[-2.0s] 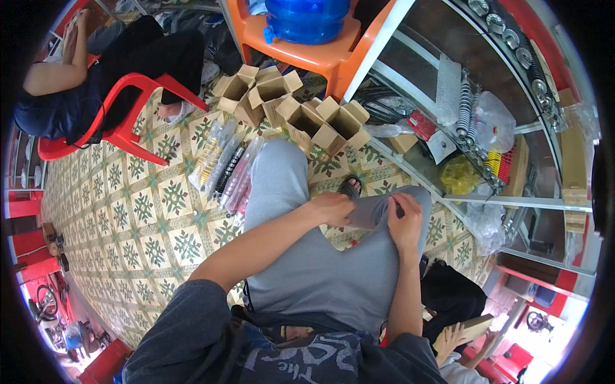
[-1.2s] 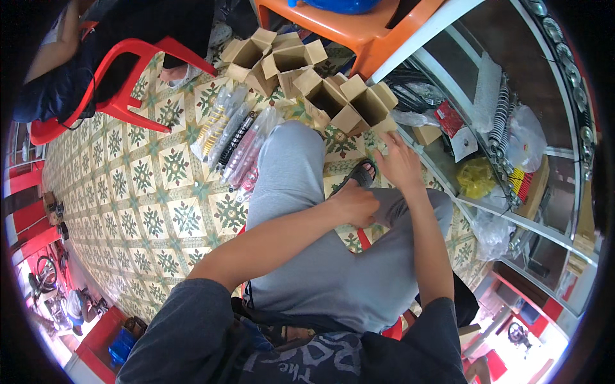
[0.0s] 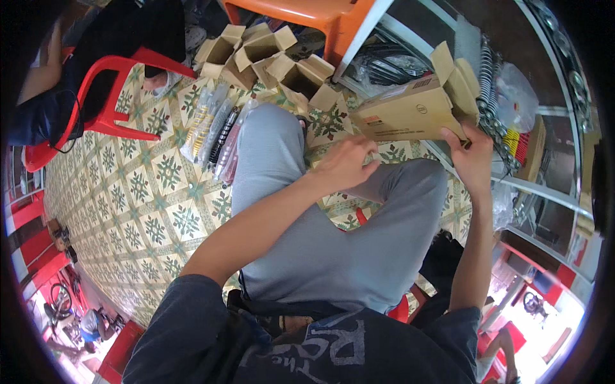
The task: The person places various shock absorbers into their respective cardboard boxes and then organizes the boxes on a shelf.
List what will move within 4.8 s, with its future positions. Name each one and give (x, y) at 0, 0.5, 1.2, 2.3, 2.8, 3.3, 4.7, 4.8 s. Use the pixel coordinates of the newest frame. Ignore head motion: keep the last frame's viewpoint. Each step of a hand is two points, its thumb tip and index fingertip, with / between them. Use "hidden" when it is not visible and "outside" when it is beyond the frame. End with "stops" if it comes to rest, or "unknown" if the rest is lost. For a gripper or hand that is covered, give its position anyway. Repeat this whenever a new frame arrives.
long Yamaha cardboard box: (419, 108) (478, 168) (300, 145) (435, 209) (448, 198) (446, 225) (418, 186) (409, 185)
bagged red and gold shock absorber: (233, 158) (233, 158) (233, 158) (233, 158) (233, 158) (240, 147) (196, 162) (173, 168)
left hand: (376, 163)/(371, 152) (367, 199)/(371, 124) (273, 195)/(296, 163) (209, 162)/(209, 150) (260, 178)/(246, 164) (268, 175)/(252, 159) (241, 204)/(246, 177) (228, 209)/(227, 171)
right hand: (445, 131)/(452, 132) (539, 200)/(550, 163) (429, 179)/(418, 145) (437, 210)/(450, 177) (440, 200)/(451, 174) (440, 192)/(448, 171) (418, 196)/(423, 175) (411, 202)/(416, 180)

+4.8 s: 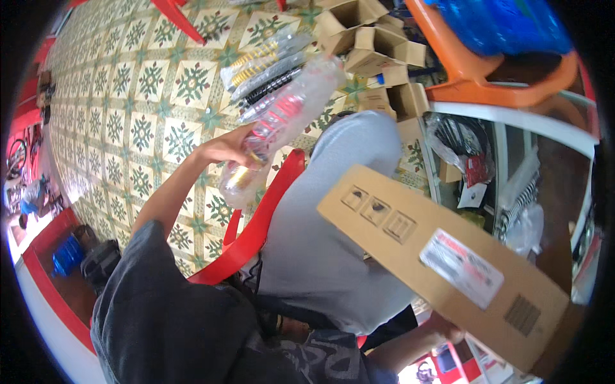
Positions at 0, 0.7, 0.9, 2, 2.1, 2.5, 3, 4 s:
long Yamaha cardboard box: (447, 264) (456, 245) (440, 240) outside outside outside (364, 362) (360, 371)
bagged red and gold shock absorber: (277, 125) hidden hidden hidden hidden hidden hidden outside
right hand: (430, 269)/(441, 254) (381, 288)/(406, 261) (359, 290)/(388, 251) outside unknown

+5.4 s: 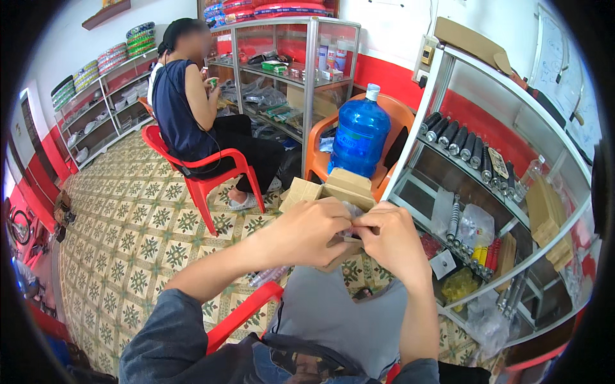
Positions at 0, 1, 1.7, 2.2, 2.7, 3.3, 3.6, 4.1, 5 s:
long Yamaha cardboard box: (336, 211) (337, 214) (323, 219) (336, 216) stops
bagged red and gold shock absorber: (351, 213) (354, 207) (322, 213) (337, 215) (344, 214) hidden hidden hidden hidden
left hand: (343, 245)/(347, 231) (344, 234)/(350, 222) (284, 228)/(276, 210) (332, 237)/(333, 201) (334, 229)/(334, 215) (335, 236)/(332, 204) (333, 234)/(319, 185) (324, 225)/(329, 200) (323, 224)/(327, 209)
right hand: (360, 228)/(355, 224) (372, 229)/(383, 207) (340, 238)/(349, 223) (347, 239)/(354, 224) (386, 194)/(387, 189) (371, 209)/(393, 188) (353, 224)/(358, 207) (358, 223)/(355, 210) (345, 238)/(347, 219)

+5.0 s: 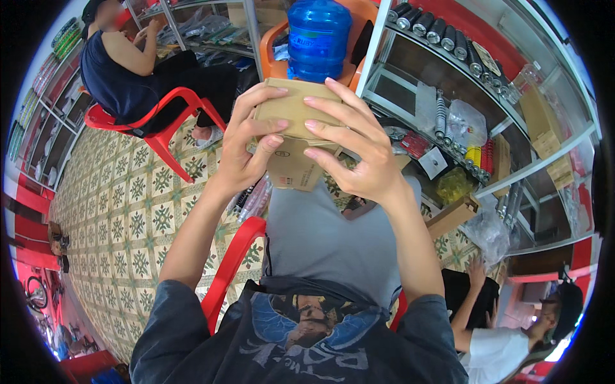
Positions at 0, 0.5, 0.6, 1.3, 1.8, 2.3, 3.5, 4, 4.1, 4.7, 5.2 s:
long Yamaha cardboard box: (300, 130) (305, 124) (310, 122) (354, 154) (374, 135) (375, 96) (383, 88) stops
long Yamaha cardboard box: hidden hidden hidden (313, 127) (313, 127) (313, 127) (313, 127) (313, 127) (313, 127) (315, 143) (325, 148)
bagged pair of red shock absorbers: (256, 198) (256, 198) (256, 198) (256, 198) (256, 198) (256, 198) (256, 198) (256, 198) (256, 198) (256, 198) (268, 199)
left hand: (280, 140)/(282, 121) (295, 182)/(283, 154) (294, 182)/(290, 159) (318, 188)/(313, 190) (357, 140)/(356, 159) (362, 101)/(363, 110) (261, 137)/(264, 139) (268, 195)/(264, 196) (268, 199)/(264, 199) (256, 232)/(245, 222) (269, 222)/(252, 207)
right hand: (314, 152)/(310, 127) (326, 124)/(329, 102) (333, 116)/(337, 94) (397, 111)/(395, 115) (406, 99)/(408, 105) (382, 104)/(386, 101) (350, 155)/(352, 149) (332, 173)/(332, 164) (331, 171)/(332, 162) (332, 167)/(339, 166) (360, 171)/(364, 171)

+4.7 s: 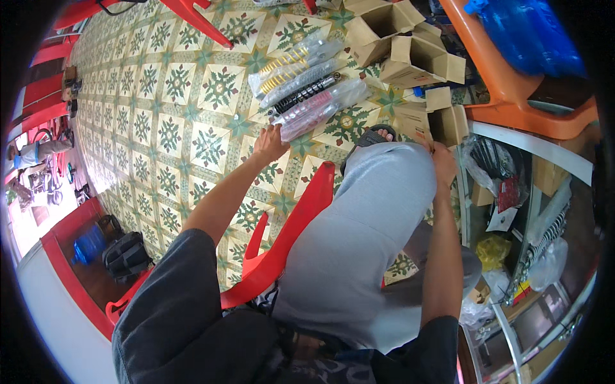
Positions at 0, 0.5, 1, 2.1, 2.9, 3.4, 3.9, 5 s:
long Yamaha cardboard box: (434, 122) (445, 160) (438, 162) (514, 258) hidden outside outside outside
bagged pair of red shock absorbers: (319, 108) (322, 105) (326, 103) (285, 138) hidden hidden outside hidden
left hand: (287, 146)/(279, 125) (309, 136)/(299, 107) (313, 138)/(300, 115) (262, 183)/(265, 145) unknown
right hand: (424, 145)/(432, 149) (448, 197)/(452, 200) (435, 218)/(440, 218) (501, 275)/(509, 273) outside outside outside unknown

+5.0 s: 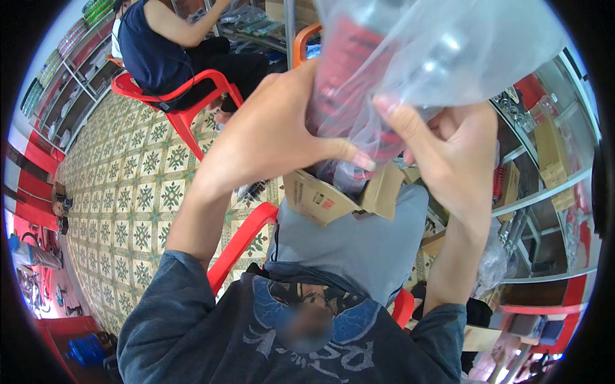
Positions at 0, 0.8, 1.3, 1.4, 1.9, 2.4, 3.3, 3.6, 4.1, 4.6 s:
long Yamaha cardboard box: (336, 194) (335, 190) (343, 182) (344, 182) (338, 170) (350, 158) (332, 158) (320, 156) (332, 161) (339, 162)
bagged pair of red shock absorbers: (384, 86) (364, 151) (347, 152) (344, 155) (347, 147) (350, 156) (324, 145) (309, 151) hidden hidden
left hand: (356, 161)/(337, 83) (332, 155)/(352, 118) (316, 161)/(335, 147) (319, 163)/(334, 149) (333, 180)/(328, 166) (336, 194)/(328, 168) (236, 163)/(247, 147) (270, 182)/(265, 111) (320, 197)/(328, 162) (324, 186)/(331, 160)
right hand: (389, 98)/(395, 81) (369, 166)/(369, 152) (364, 171)/(362, 143) (364, 164)/(362, 141) (361, 167)/(356, 158) (431, 189)/(431, 164) (349, 190)/(362, 165) (338, 197)/(351, 169) (336, 201)/(352, 172) (411, 140)/(397, 134)

